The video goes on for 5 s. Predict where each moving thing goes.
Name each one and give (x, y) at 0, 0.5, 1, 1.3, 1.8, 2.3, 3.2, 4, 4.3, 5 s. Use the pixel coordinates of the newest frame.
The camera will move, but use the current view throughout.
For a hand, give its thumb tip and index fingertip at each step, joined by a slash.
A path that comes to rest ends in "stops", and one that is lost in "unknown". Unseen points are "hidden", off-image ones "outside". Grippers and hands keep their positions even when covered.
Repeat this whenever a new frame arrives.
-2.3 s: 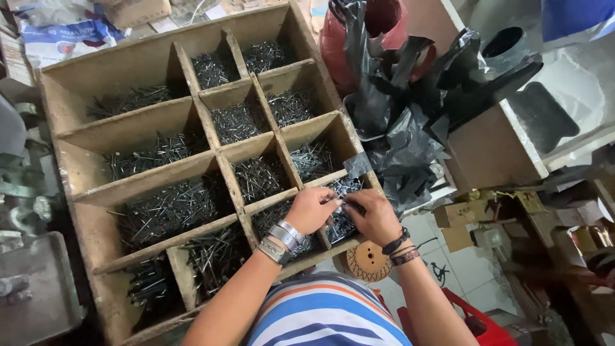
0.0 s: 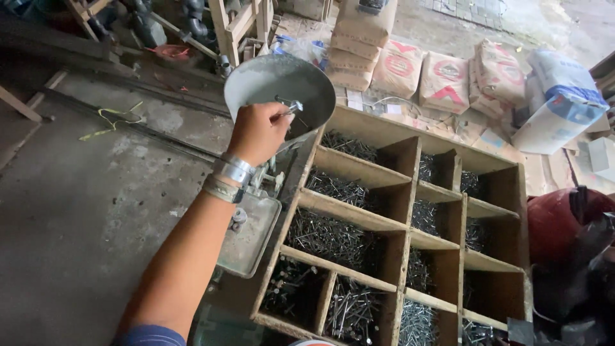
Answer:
small bunch of silver nails: (293, 108) (277, 106) (291, 110) stops
left hand: (291, 117)/(292, 112) (274, 103)/(278, 98) (285, 100)/(279, 88) (307, 103)/(303, 94) (425, 244)/(422, 244) outside/(480, 342) (478, 337)/(482, 339) (486, 334)/(490, 329) (487, 334)/(485, 334) (494, 337)/(497, 332)

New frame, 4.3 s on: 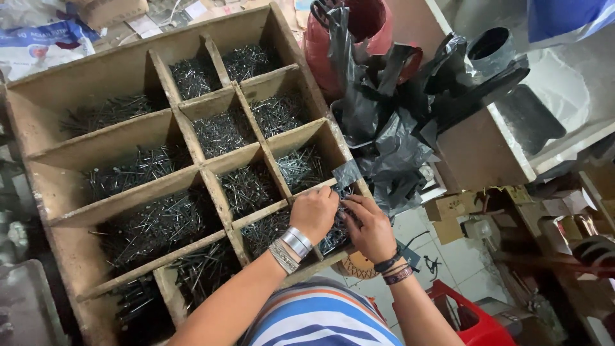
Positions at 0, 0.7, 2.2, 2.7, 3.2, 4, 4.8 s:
small bunch of silver nails: hidden (333, 202) outside outside hidden hidden hidden
left hand: (328, 201)/(329, 202) (327, 204)/(329, 197) outside outside outside (314, 220)/(314, 217) (321, 222)/(322, 222)

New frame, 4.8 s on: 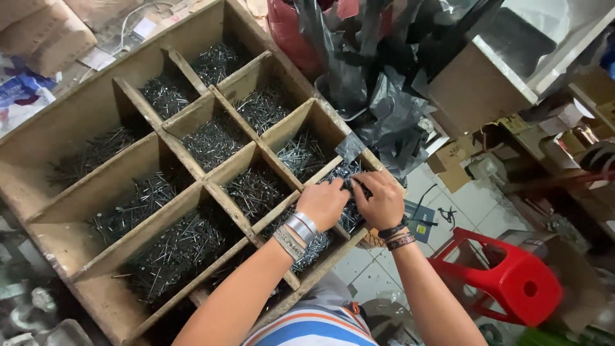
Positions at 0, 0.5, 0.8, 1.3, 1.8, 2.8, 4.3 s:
small bunch of silver nails: hidden hidden hidden (344, 190) (313, 199) outside hidden
left hand: (337, 202)/(337, 201) (339, 197)/(338, 198) (338, 198)/(340, 196) (339, 195)/(341, 187) (313, 207)/(315, 204) outside (329, 210)/(332, 202)
right hand: (353, 182)/(353, 177) (352, 183)/(352, 178) (352, 183)/(353, 178) (343, 198)/(343, 189) (343, 195)/(343, 185) (338, 177)/(338, 172) (352, 196)/(346, 188)

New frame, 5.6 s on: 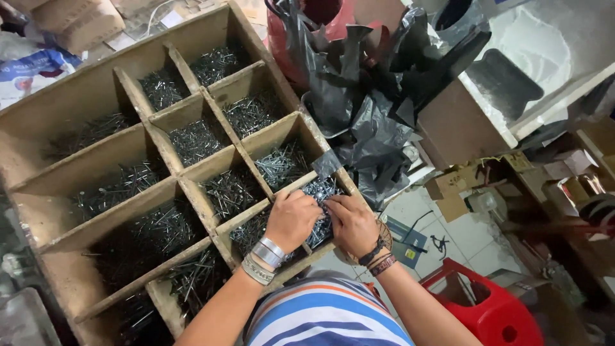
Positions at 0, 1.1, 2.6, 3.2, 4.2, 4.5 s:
small bunch of silver nails: hidden (312, 200) outside outside hidden hidden
left hand: (321, 210)/(315, 218) (310, 200)/(310, 195) outside outside (244, 213)/(244, 204) (300, 211)/(304, 201)
right hand: (329, 210)/(325, 203) (324, 208)/(322, 201) (340, 197)/(341, 190) (346, 191)/(350, 189) (323, 203)/(328, 199) (324, 203)/(325, 199)

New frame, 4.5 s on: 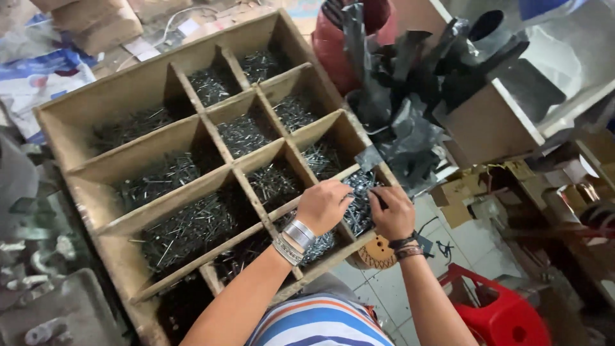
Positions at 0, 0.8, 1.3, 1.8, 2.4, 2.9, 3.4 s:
left hand: (350, 200)/(352, 191) (359, 204)/(355, 204) (360, 197)/(364, 194) (353, 199)/(355, 203) (346, 197)/(353, 191) (352, 201)/(350, 205) (353, 201)/(347, 209)
right hand: (370, 193)/(371, 189) (376, 193)/(371, 185) (372, 196)/(369, 188) (367, 197)/(365, 192) (359, 206)/(359, 195) (366, 203)/(367, 196) (366, 199)/(366, 192)

